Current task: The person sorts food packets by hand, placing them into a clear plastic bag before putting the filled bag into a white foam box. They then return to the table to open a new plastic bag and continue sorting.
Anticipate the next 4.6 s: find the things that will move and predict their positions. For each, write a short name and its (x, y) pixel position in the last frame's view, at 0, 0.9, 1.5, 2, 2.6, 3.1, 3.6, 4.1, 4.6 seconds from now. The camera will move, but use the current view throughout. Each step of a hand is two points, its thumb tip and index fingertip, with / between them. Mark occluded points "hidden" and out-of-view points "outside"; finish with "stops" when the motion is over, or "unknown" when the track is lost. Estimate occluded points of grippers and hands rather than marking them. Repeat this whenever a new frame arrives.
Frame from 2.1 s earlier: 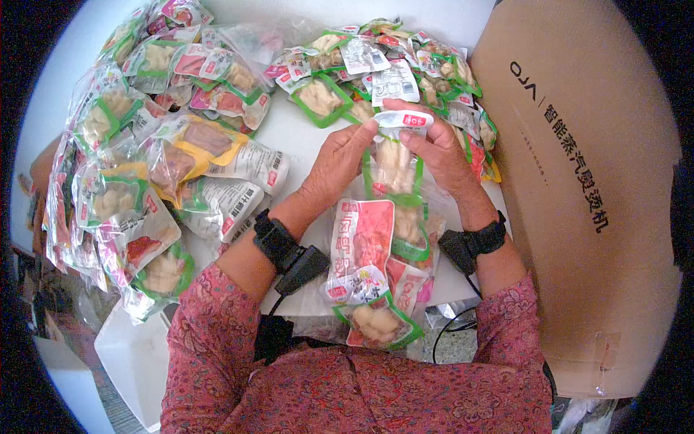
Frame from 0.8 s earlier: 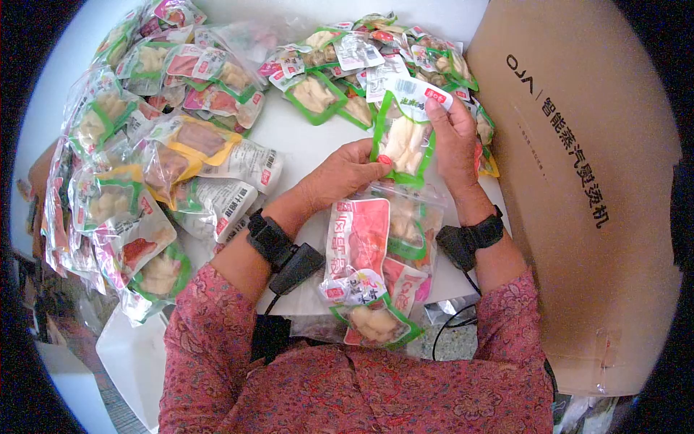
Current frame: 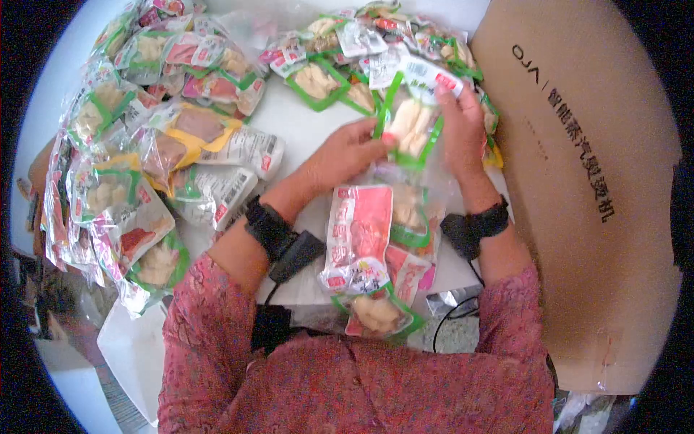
clear plastic bag of food packets: (380, 250) (369, 243) (387, 231) (558, 325) (427, 275) (425, 378) (380, 199) (365, 201) (366, 212)
green-edged food packet with white label: (416, 114) (361, 185) hidden hidden hidden hidden hidden hidden hidden
left hand: (393, 141)/(394, 137) (385, 125)/(378, 122) (400, 107)/(393, 105) (618, 114)/(614, 37) (372, 46)/(346, 43) (432, 84)/(404, 106) (395, 63)/(392, 78) (357, 103)/(359, 110) (354, 116)/(355, 95)
right hand: (440, 88)/(436, 81) (386, 161)/(365, 150) (419, 112)/(402, 97) (529, 102)/(500, 42) (476, 120)/(459, 94) (485, 129)/(461, 138) (396, 133)/(383, 137) (421, 81)/(409, 61) (415, 38)/(413, 27)

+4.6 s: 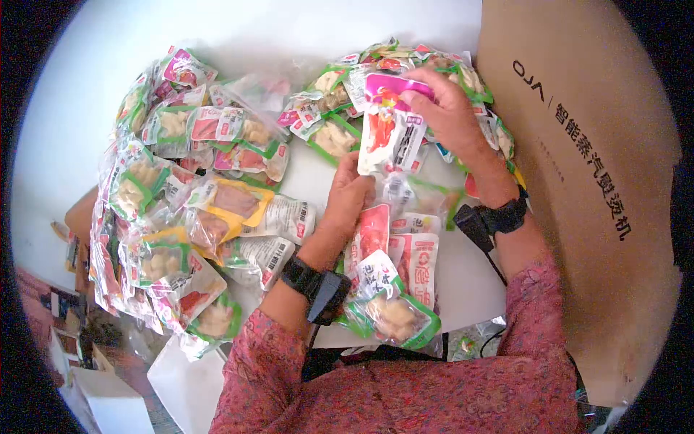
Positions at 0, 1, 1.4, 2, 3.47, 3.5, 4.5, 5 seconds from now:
clear plastic bag of food packets: (393, 264) (402, 268) (403, 273) (402, 274) (401, 269) stops
pink and white food packet: (393, 125) (372, 137) (376, 139) (377, 138) (366, 140) stops
left hand: (371, 176)/(369, 154) (379, 170)/(382, 167) (386, 169)/(390, 163) (388, 184)/(388, 175) (351, 164)/(362, 171) stops
right hand: (411, 91)/(407, 79) (384, 126)/(381, 127) (392, 121)/(386, 127) (392, 118)/(382, 119) (396, 129)/(385, 131) stops

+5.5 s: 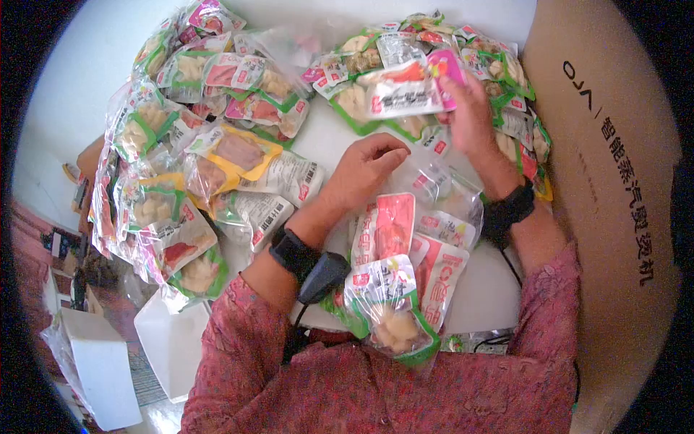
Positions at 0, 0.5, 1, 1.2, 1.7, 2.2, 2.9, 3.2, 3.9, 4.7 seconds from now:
clear plastic bag of food packets: (408, 258) (403, 251) (402, 245) (397, 243) (406, 255) (410, 267) (410, 261) (408, 258) (409, 259) (408, 264)
pink and white food packet: (413, 87) (429, 115) (413, 165) (404, 185) (405, 214) (417, 212) (406, 212) stops
green-edged food packet with white label: hidden (465, 210) (465, 210) (465, 210) (465, 210) (476, 197) (419, 92) (411, 96) (407, 96) (383, 110)
left hand: (403, 156)/(406, 157) (392, 133)/(393, 125) (386, 122)/(387, 118) (378, 117)/(381, 114) (395, 136)/(394, 134) (415, 165)/(416, 176) (394, 135)/(399, 142) (386, 131)/(384, 132) (386, 138)/(389, 128) (388, 138)/(390, 128)
right hand: (448, 76)/(437, 72) (439, 90)/(429, 65) (411, 132)/(393, 118) (395, 164)/(383, 146) (406, 180)/(402, 169) (452, 167)/(447, 158) (442, 71)/(436, 79) (440, 71)/(426, 71) (436, 78)/(420, 78) (421, 89)/(416, 91)

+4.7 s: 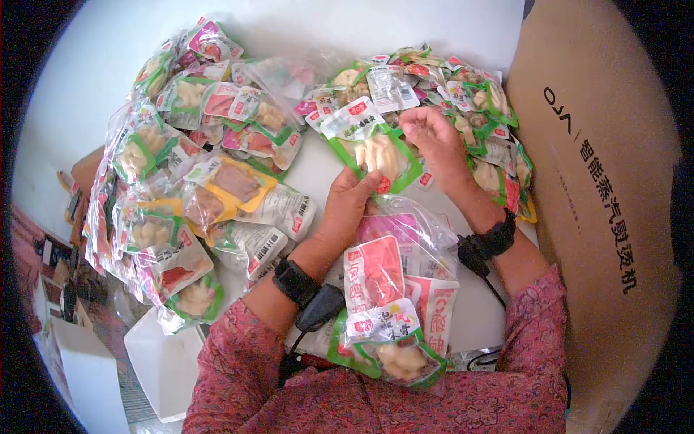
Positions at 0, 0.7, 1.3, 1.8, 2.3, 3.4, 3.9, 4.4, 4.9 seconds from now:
green-edged food packet with white label: (371, 148) (392, 136) (392, 137) (392, 137) (393, 138) (402, 140) (411, 146) (396, 219) (409, 270)
left hand: (376, 172)/(378, 163) (387, 177)/(389, 166) (381, 170)/(386, 166) (380, 169)/(385, 165) (381, 168)/(386, 165) (378, 173)/(386, 167) (393, 189)/(386, 187) (384, 179)/(378, 175) (378, 173)/(372, 176)
right hand: (407, 126)/(403, 127) (409, 126)/(402, 125) (412, 125)/(401, 122) (414, 123)/(402, 122) (415, 123)/(404, 125) (427, 116)/(415, 119) (426, 118)/(419, 104) (401, 173)/(384, 161) (413, 226)/(406, 223)

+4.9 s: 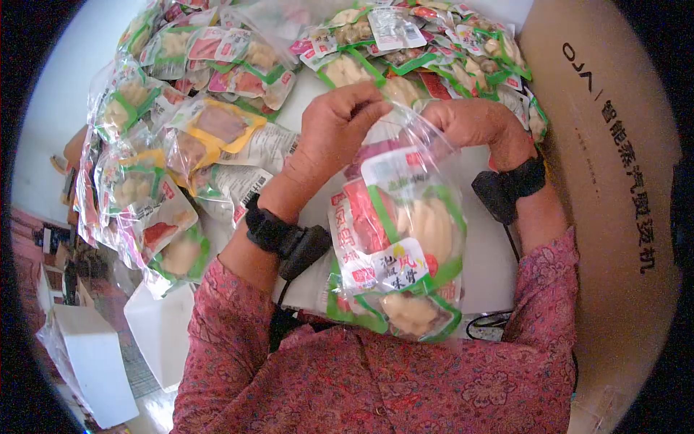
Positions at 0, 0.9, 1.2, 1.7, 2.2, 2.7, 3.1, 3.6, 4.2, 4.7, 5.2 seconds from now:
clear plastic bag of food packets: (399, 226) (406, 236) stops
green-edged food packet with white label: (418, 215) (430, 212) (429, 212) (434, 222) stops
green-edged food packet with white label: (401, 92) (401, 91) (403, 79) (387, 67) (388, 68) (395, 70) (395, 70) (393, 72) (392, 76) stops
left hand: (381, 106)/(374, 110) (388, 116)/(391, 128) (385, 115)/(388, 124) (346, 81)/(389, 111) (375, 102)/(379, 103) (376, 102)/(390, 113) (383, 105)/(388, 106) (383, 108)/(378, 107) (387, 112)/(388, 109) (388, 118)/(388, 116) (388, 118)/(390, 115)
right hand: (420, 167)/(411, 164) (410, 112)/(410, 87) (419, 90)/(416, 82) (424, 57)/(421, 47) (417, 58)/(406, 56) (422, 60)/(413, 59) (421, 61)/(412, 57) (419, 64)/(409, 62) (418, 70)/(405, 65) (414, 74)/(404, 70) (413, 76)/(402, 70)

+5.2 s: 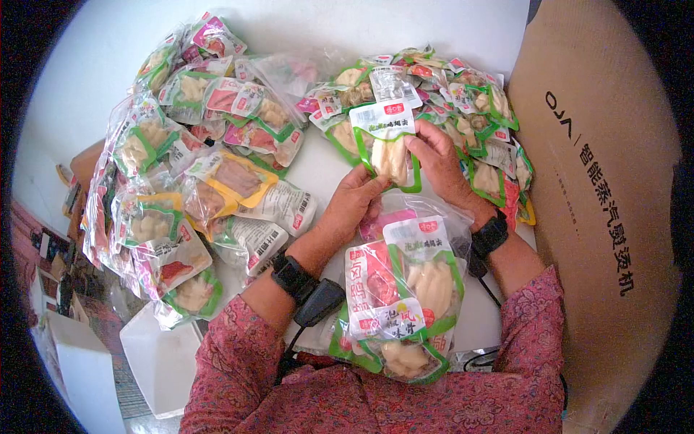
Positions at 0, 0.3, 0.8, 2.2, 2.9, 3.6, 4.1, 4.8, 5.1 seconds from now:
green-edged food packet with white label: (387, 146) (387, 147) (387, 148) (388, 147) (395, 150) (404, 145) (402, 255) (415, 261) (420, 261)
left hand: (387, 180)/(389, 177) (384, 177)/(389, 175) (384, 178)/(388, 173) (385, 177)/(388, 175) (369, 162)/(387, 170) (390, 181)/(390, 176) (382, 171)/(379, 164) (403, 204)/(400, 208) (398, 189)/(396, 194)
right hand: (409, 141)/(399, 135) (408, 141)/(400, 136) (408, 141)/(399, 135) (407, 142)/(399, 135) (409, 130)/(397, 117) (420, 121)/(414, 106) (407, 228)/(401, 218) (424, 127)/(418, 118) (414, 129)/(403, 118)

